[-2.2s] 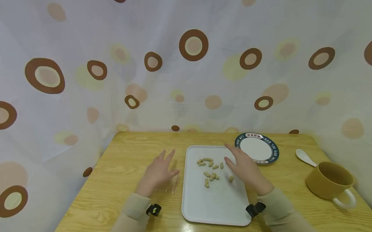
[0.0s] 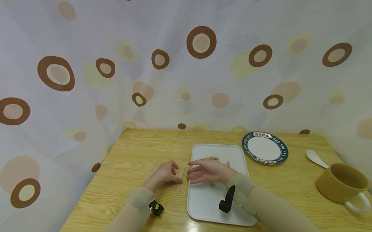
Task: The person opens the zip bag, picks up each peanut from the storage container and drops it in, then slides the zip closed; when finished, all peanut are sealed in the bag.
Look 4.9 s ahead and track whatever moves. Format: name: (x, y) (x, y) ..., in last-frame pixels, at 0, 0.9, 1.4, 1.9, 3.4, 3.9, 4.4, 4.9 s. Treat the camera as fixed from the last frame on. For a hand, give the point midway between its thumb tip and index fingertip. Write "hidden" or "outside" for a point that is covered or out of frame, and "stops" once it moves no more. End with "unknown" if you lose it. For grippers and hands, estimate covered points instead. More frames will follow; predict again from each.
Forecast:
clear zip bag: (173, 180) (172, 179) (172, 177) (174, 175) (179, 177) (186, 171) (188, 173) (190, 174)
left hand: (184, 173) (182, 171) (181, 168) (187, 165) (192, 164) (187, 158) (190, 160) (190, 161)
right hand: (195, 161) (193, 163) (189, 166) (188, 167) (194, 163) (200, 161) (204, 160) (203, 162)

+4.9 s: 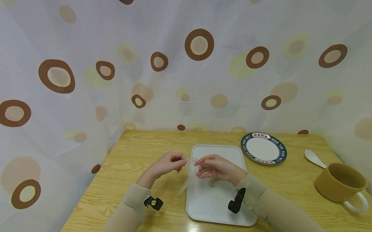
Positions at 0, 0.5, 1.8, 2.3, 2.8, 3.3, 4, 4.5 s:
clear zip bag: (188, 174) (188, 175) (191, 169) (192, 165) (190, 166) (190, 166) (185, 165) (187, 168)
left hand: (189, 162) (190, 158) (194, 159) (192, 156) (200, 159) (199, 160) (194, 160) (196, 162)
right hand: (202, 162) (203, 168) (205, 161) (208, 158) (205, 160) (210, 155) (226, 150) (230, 159)

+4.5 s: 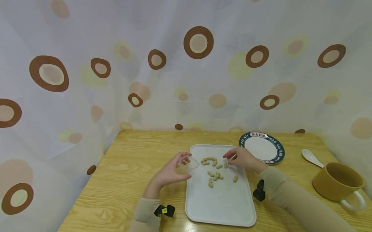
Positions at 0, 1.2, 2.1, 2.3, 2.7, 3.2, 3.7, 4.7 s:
peanut in shell: (226, 165) (222, 155) (195, 150) (189, 155) (187, 159) hidden hidden hidden
right hand: (228, 159) (225, 154) (200, 149) (196, 152) (193, 156) (201, 150) (214, 149) (216, 155)

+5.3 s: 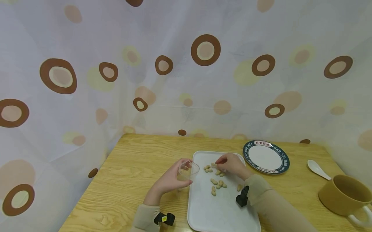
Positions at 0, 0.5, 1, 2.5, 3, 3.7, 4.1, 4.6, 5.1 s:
peanut in shell: (213, 165) (212, 157) (204, 155) hidden hidden hidden hidden hidden hidden
peanut in shell: (207, 168) (207, 168) (207, 168) (207, 168) (207, 168) (207, 168) (206, 167) (207, 166) (203, 157)
right hand: (219, 163) (217, 155) (210, 154) (210, 155) (213, 155) (212, 161) (210, 164) (211, 163) (207, 155)

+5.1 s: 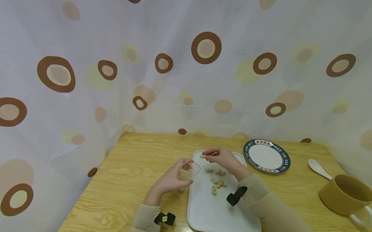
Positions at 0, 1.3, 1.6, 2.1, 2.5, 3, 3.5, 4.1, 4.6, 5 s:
peanut in shell: (209, 171) (209, 171) (209, 171) (209, 171) (209, 171) (209, 170) (209, 169) (207, 158) (200, 157) (194, 162)
right hand: (208, 154) (202, 161) (207, 156) (212, 157) (213, 163) (213, 166) (213, 165) (212, 156) (206, 156) (200, 160)

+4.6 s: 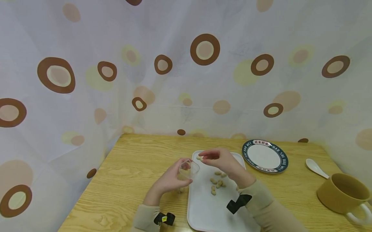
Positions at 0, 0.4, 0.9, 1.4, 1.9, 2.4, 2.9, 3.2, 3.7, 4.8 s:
peanut in shell: (199, 157) (193, 162) hidden hidden hidden hidden hidden hidden hidden hidden
peanut in shell: (218, 173) (218, 173) (218, 173) (218, 173) (218, 173) (218, 173) (218, 172) (218, 172) (215, 165) (197, 162)
right hand: (205, 156) (199, 160) (202, 160) (213, 160) (221, 163) (222, 167) (221, 170) (221, 170) (218, 163) (202, 160)

